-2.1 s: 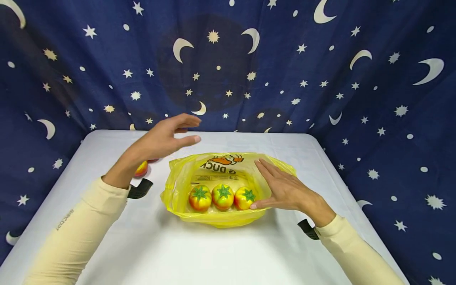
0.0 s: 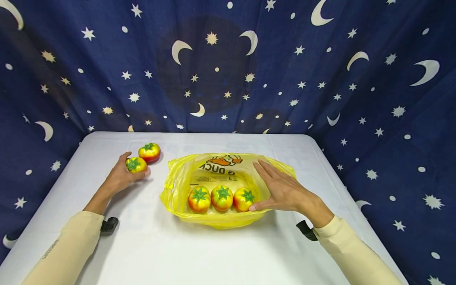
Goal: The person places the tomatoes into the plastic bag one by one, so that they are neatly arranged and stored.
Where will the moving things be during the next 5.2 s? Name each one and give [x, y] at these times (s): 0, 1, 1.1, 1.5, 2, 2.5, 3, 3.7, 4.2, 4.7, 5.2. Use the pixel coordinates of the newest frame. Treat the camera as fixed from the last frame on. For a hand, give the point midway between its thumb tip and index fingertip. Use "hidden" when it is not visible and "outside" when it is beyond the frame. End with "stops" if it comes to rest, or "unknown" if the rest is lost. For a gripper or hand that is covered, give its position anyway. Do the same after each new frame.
red-yellow tomato with green top: [136, 166] [128, 158] [130, 156] [144, 144] [178, 139] [210, 150] [227, 168] [225, 174] [228, 171] [240, 171] [243, 174]
left hand: [145, 163] [139, 155] [140, 153] [155, 139] [190, 138] [223, 150] [239, 169] [237, 174] [239, 171] [251, 171] [254, 173]

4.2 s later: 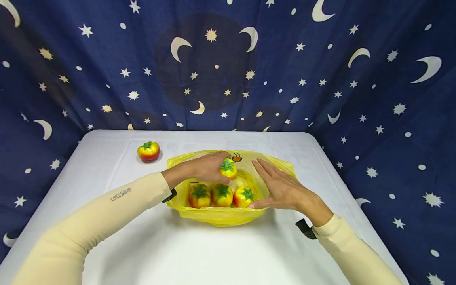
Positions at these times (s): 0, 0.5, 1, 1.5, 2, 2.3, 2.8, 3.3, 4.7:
red-yellow tomato with green top: [228, 169] [240, 169] [244, 173] [244, 174] [244, 175] [245, 176] [244, 177] [239, 177] [239, 177]
left hand: [239, 169] [251, 169] [254, 171] [253, 172] [254, 174] [254, 175] [256, 175] [253, 171] [178, 124]

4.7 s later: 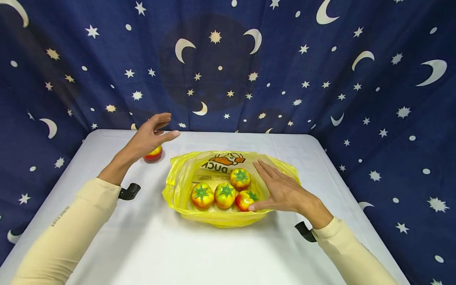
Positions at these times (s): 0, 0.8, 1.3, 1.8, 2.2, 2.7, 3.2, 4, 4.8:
red-yellow tomato with green top: [152, 153] [152, 153] [152, 150] [152, 150] [153, 148] [165, 133] [196, 125] [224, 172] [220, 173]
left hand: [181, 124] [155, 136] [158, 144] [159, 147] [160, 144] [173, 128] [208, 124] [237, 171] [225, 182]

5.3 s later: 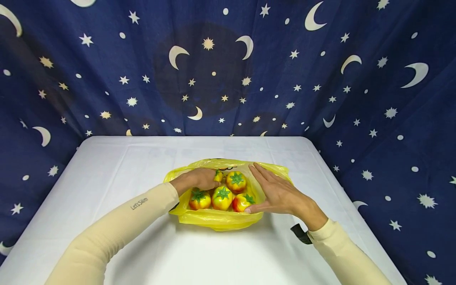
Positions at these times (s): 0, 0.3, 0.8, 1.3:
left hand: [222, 187] [222, 187] [222, 187] [231, 174]

